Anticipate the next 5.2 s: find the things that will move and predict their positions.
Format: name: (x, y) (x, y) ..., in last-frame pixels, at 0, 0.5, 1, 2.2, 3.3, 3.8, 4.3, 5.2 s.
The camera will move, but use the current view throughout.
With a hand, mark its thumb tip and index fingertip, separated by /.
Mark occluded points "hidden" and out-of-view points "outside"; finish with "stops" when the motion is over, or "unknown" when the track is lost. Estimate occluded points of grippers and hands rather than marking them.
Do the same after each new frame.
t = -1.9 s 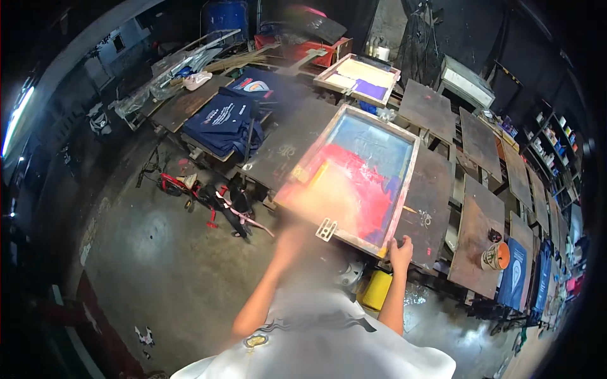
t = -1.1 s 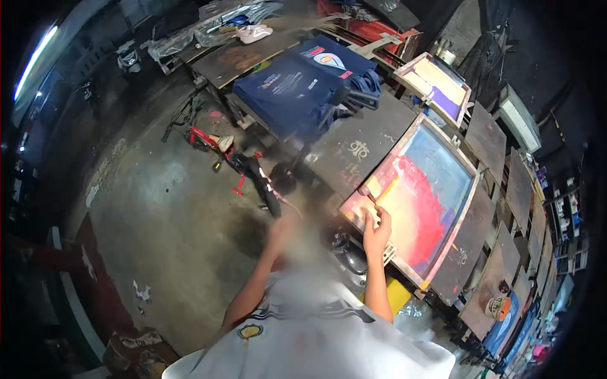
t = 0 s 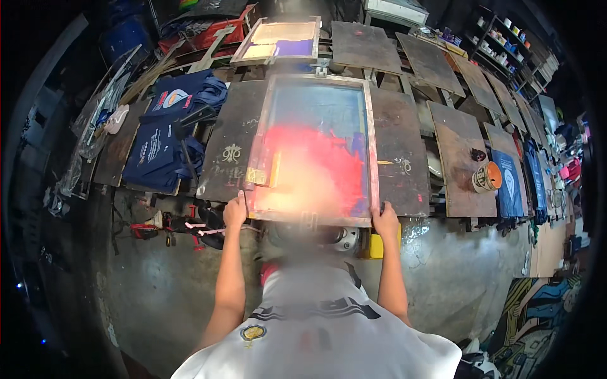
wooden screen printing frame with red and blue mesh: (315, 147) (316, 147) (311, 145) (382, 204) (485, 309) (527, 271) (543, 240) (536, 201)
left hand: (241, 191)/(241, 202) (237, 186)/(242, 196) (241, 182)/(248, 192) (290, 215)/(290, 217) (415, 278)/(407, 281) (473, 245)/(469, 247) (502, 229)/(498, 229) (504, 218)/(499, 224)
right hand: (374, 208)/(386, 203) (378, 197)/(384, 200) (384, 184)/(377, 193) (392, 306)/(391, 306) (432, 357)/(431, 356) (490, 323)/(487, 325) (518, 289)/(516, 290) (532, 231)/(529, 233)

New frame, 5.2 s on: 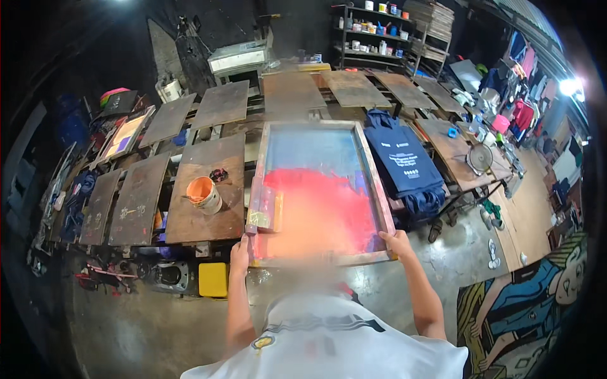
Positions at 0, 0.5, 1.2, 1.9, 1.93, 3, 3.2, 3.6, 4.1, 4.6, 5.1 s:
wooden screen printing frame with red and blue mesh: (318, 189) (306, 178) (310, 167) (308, 176) (308, 176) (306, 178) (307, 178) (308, 179) (306, 170) stops
ink-coated stirring spatula: (190, 198) (190, 198) (190, 198) (190, 198) (190, 198) (190, 198) (190, 198) (190, 198) (190, 198) (199, 193) (209, 189)
left hand: (243, 235)/(252, 244) (247, 221)/(255, 231) (252, 209)/(260, 221) (256, 222)/(259, 234) (256, 222)/(259, 233) (253, 224)/(254, 230) (254, 226)/(254, 230) (257, 224)/(258, 233) (241, 233)/(244, 236) (218, 234)/(217, 234) (219, 217)/(196, 205)
right hand: (380, 235)/(383, 240) (371, 206)/(376, 214) (368, 192)/(375, 200) (365, 205)/(371, 208) (365, 205)/(371, 208) (361, 205)/(368, 208) (362, 205)/(367, 207) (364, 206)/(373, 204) (286, 183)/(286, 174) (190, 201)/(189, 197) (211, 186)/(212, 182)

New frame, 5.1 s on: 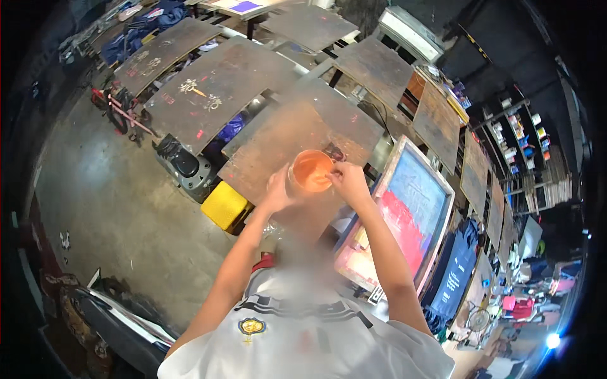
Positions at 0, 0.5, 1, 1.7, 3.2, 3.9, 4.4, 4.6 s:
small tub of orange ink: (310, 174) (331, 190) (336, 207) (349, 215) (336, 214) stops
ink-coated stirring spatula: (325, 176) (342, 190) (347, 209) (355, 226) (347, 218) (349, 212) (340, 207) (344, 206)
left hand: (303, 201)/(289, 164) (322, 205)/(315, 169) (317, 219)/(315, 183) (321, 221)/(331, 191) (316, 223)/(314, 191) (316, 221)/(316, 190) (322, 223)/(318, 191) (323, 223)/(317, 193)
right hand: (331, 176)/(335, 172) (344, 197)/(347, 195) (353, 219)/(354, 216) (361, 231)/(362, 226) (351, 227)/(351, 222) (354, 219)/(355, 215) (342, 219)/(344, 211) (346, 213)/(348, 209)

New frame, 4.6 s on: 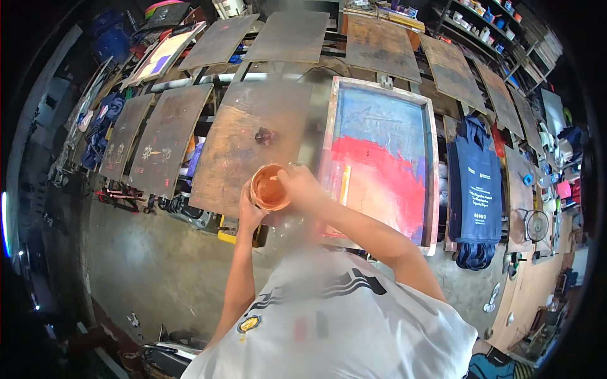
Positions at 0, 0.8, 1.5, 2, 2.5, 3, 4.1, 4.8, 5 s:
small tub of orange ink: (271, 188) (281, 187) (273, 186) (276, 187) (276, 189) (275, 190) (271, 187) (255, 185) (255, 187)
ink-coated stirring spatula: (275, 178) (283, 194) (279, 180) (288, 180) (284, 179) (278, 186) (273, 189) (268, 189) (265, 177)
left hand: (278, 203)/(258, 178) (280, 203)/(259, 178) (278, 201)/(257, 178) (277, 202)/(256, 179) (278, 202)/(255, 179) (279, 204)/(256, 181) (279, 200)/(259, 177) (266, 198)/(249, 172) (265, 198)/(249, 172)
right hand: (284, 184)/(283, 179) (292, 203)/(293, 199) (294, 191)/(291, 184) (297, 189)/(293, 181) (291, 181)/(294, 178) (283, 194)/(287, 191) (287, 196)/(282, 193) (280, 184)/(276, 177) (276, 174)/(272, 167)

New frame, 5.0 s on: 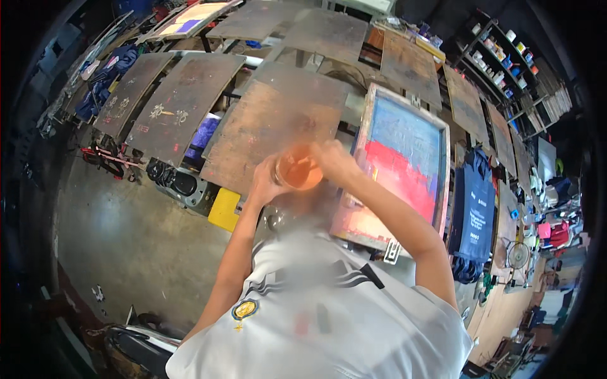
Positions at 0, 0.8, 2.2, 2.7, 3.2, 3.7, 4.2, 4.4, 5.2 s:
small tub of orange ink: (298, 169) (296, 162) (291, 149) stops
ink-coated stirring spatula: (306, 161) (305, 168) (324, 138) (318, 147) (316, 153) (312, 148) (308, 147) (308, 145) (303, 147)
left hand: (297, 184)/(284, 153) (293, 183)/(281, 150) (297, 174)/(271, 144) (261, 185)/(251, 172) (252, 187)/(245, 185) stops
right hand: (319, 161)/(317, 153) (312, 179)/(310, 174) (354, 165)/(356, 167) (343, 167)/(346, 170) (341, 165)/(343, 167) (334, 155)/(340, 157) (320, 150)/(326, 148) (319, 148)/(325, 146) (326, 147)/(330, 147)

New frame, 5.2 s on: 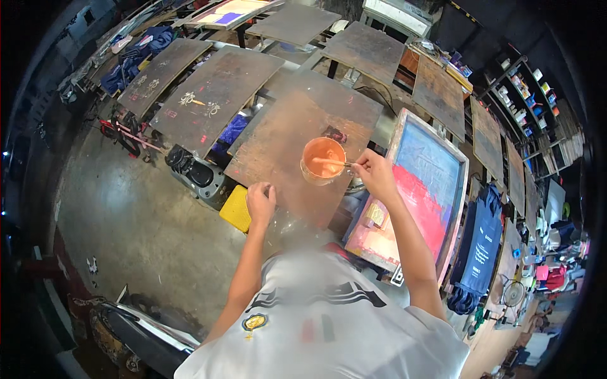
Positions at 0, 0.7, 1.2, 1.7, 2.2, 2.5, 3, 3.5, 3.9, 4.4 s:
ink-coated stirring spatula: (334, 162) (350, 167) (363, 165) (398, 201) (417, 236) (415, 242) (409, 215) (415, 196) (393, 183) (391, 117)
small dark crumpled rag: (334, 135) (334, 135) (334, 135) (334, 135) (334, 135) (334, 135) (334, 135) (334, 135) (329, 140) (375, 135)
left hand: (272, 189)/(268, 187) (272, 189)/(268, 187) (268, 188)/(264, 186) (294, 207)/(291, 200) (359, 236)/(361, 229) (356, 246)/(357, 240) (356, 205)/(359, 201) (312, 118)/(315, 118) (319, 132)/(322, 131) (360, 138)/(357, 137)
right hand: (356, 166)/(360, 167) (379, 184)/(379, 186) (387, 193)/(387, 193) (415, 233)/(417, 231) (427, 265)/(426, 257) (423, 269)/(421, 268) (414, 248)/(412, 247) (404, 231)/(403, 227) (383, 221)/(385, 218) (389, 153)/(388, 149)

